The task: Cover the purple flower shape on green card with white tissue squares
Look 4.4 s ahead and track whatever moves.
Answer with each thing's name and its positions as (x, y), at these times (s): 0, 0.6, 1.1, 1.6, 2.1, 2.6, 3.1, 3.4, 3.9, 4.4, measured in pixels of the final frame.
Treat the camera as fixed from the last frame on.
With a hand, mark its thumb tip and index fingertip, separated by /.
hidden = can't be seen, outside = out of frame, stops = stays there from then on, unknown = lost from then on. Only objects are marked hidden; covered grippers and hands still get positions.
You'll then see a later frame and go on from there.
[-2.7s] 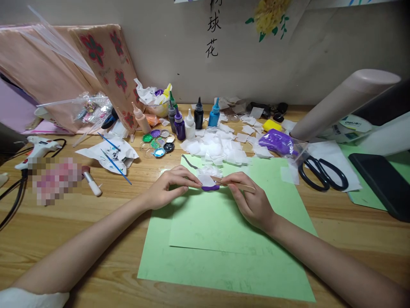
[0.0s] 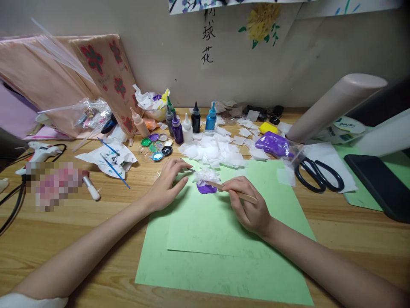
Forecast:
wooden stick tool: (231, 191) (232, 199) (226, 196) (228, 192) (237, 204) (231, 210) (224, 199) (225, 196) (225, 192) (222, 198)
white tissue square: hidden (193, 150) (188, 152) (200, 184) (201, 183) (198, 190) (189, 201) (198, 190) (200, 186) (199, 183)
left hand: (189, 178)/(193, 170) (185, 166)/(188, 148) (180, 167)/(189, 158) (191, 182)/(201, 188) (193, 182)/(198, 190) (193, 183)/(196, 191) (192, 182)/(190, 199) (192, 183)/(197, 193) (193, 184)/(199, 186) (193, 182)/(198, 183)
right hand: (229, 191)/(221, 191) (230, 198)/(224, 199) (226, 197)/(218, 196) (227, 193)/(219, 192) (233, 204)/(225, 203) (230, 211)/(219, 212) (223, 201)/(214, 199) (223, 196)/(214, 194) (225, 196)/(216, 193) (221, 199)/(212, 198)

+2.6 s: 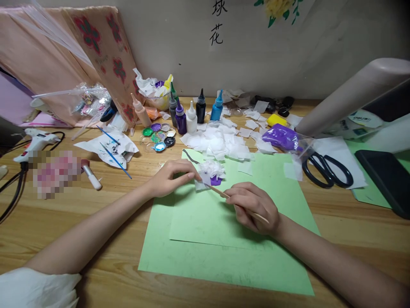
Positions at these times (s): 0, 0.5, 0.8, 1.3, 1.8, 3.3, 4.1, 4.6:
wooden stick tool: (237, 203) (230, 192) (231, 188) (230, 185) (227, 190) (239, 191) (238, 189) (232, 192)
white tissue square: (202, 181) (192, 193) (201, 182) (203, 178) (202, 174) hidden hidden hidden
white tissue square: hidden hidden hidden hidden hidden (195, 141) (189, 155) (182, 152)
left hand: (197, 174)/(200, 183) (196, 174)/(193, 191) (196, 174)/(200, 184) (197, 175)/(202, 178) (197, 174)/(202, 175) (195, 164)/(198, 146) (183, 153)/(182, 148) (174, 146)/(173, 144)
right hand: (235, 204)/(225, 205) (228, 194)/(220, 191) (228, 189)/(219, 186) (230, 188)/(222, 185) (227, 191)/(218, 190) (236, 192)/(229, 190) (237, 192)/(228, 190) (230, 194)/(223, 193)

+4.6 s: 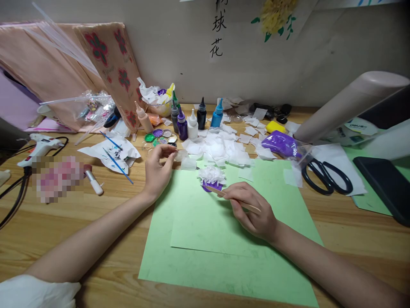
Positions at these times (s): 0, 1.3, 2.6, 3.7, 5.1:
wooden stick tool: (233, 198) (229, 197) (234, 186) (235, 189) (228, 197)
white tissue square: (184, 158) (207, 182) (207, 175) hidden hidden
left hand: (176, 152)/(175, 150) (202, 175)/(201, 174) (195, 166)/(196, 169) (192, 174)/(202, 157) (196, 179)/(209, 182)
right hand: (231, 200)/(224, 199) (227, 198)/(219, 198) (235, 186)/(227, 187) (236, 189)/(227, 189) (228, 198)/(221, 199)

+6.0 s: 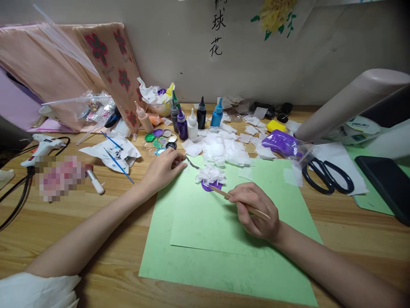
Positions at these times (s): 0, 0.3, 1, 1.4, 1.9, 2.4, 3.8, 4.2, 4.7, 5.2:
wooden stick tool: (239, 202) (241, 201) (236, 188) (243, 197) (234, 194) (233, 187) (232, 190) (239, 197) stops
white tissue square: (183, 159) (184, 166) (209, 198) (205, 187) (206, 186) (210, 180) hidden hidden hidden hidden
left hand: (186, 164)/(184, 161) (181, 162)/(177, 164) (207, 186)/(201, 189) (205, 179)/(200, 180) (205, 177)/(201, 178) (206, 181)/(201, 181) (192, 163)/(196, 169) (197, 169)/(198, 160) (195, 167)/(196, 155) (194, 166)/(197, 156)
right hand: (237, 202)/(229, 202) (240, 200)/(232, 202) (236, 189)/(227, 188) (241, 196)/(232, 196) (233, 197)/(225, 196) (232, 187)/(224, 187) (231, 191)/(221, 191) (237, 198)/(229, 198) stops

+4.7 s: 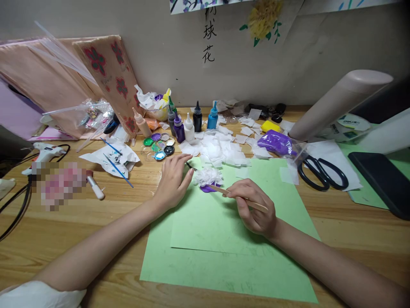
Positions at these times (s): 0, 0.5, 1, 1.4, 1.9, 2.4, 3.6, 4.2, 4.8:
wooden stick tool: (238, 197) (237, 198) (237, 199) (237, 199) (237, 200) (238, 200) (238, 199) (229, 197) (228, 194)
white tissue square: hidden hidden hidden hidden hidden (186, 153) (189, 165) stops
left hand: (192, 169)/(194, 158) (192, 168)/(195, 158) (191, 167)/(195, 160) (191, 167)/(196, 161) (191, 168)/(196, 162) (185, 165)/(188, 155) (182, 166)/(184, 160) stops
right hand: (237, 198)/(228, 198) (236, 199)/(227, 199) (236, 199)/(226, 199) (236, 200)/(227, 200) (236, 199)/(227, 201) (237, 199)/(228, 201) (237, 200)/(227, 200) (229, 199)/(219, 200) (229, 196)/(218, 195)

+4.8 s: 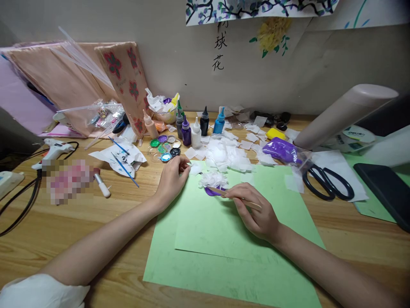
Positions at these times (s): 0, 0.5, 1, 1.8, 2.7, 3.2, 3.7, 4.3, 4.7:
wooden stick tool: (234, 198) (234, 197) (233, 195) (230, 203) (242, 202) (245, 199) (246, 198) (240, 196) (235, 192)
white tissue square: (195, 168) (196, 168) (202, 197) (210, 191) (211, 185) hidden hidden hidden hidden
white tissue square: hidden hidden hidden hidden hidden hidden (198, 155) (198, 165) (199, 168)
left hand: (187, 168)/(188, 164) (189, 167)/(189, 169) (202, 184)/(199, 190) (206, 183)/(204, 185) (196, 175)/(191, 170) (195, 167)/(192, 161) (194, 168)/(196, 161) (194, 162)/(194, 164) (194, 162)/(195, 163)
right hand: (235, 200)/(225, 198) (235, 199)/(226, 198) (236, 196)/(225, 195) (231, 205)/(221, 204) (240, 204)/(231, 203) (244, 198)/(236, 199) (244, 198)/(235, 198) (240, 195)/(232, 197) (236, 193)/(228, 192)

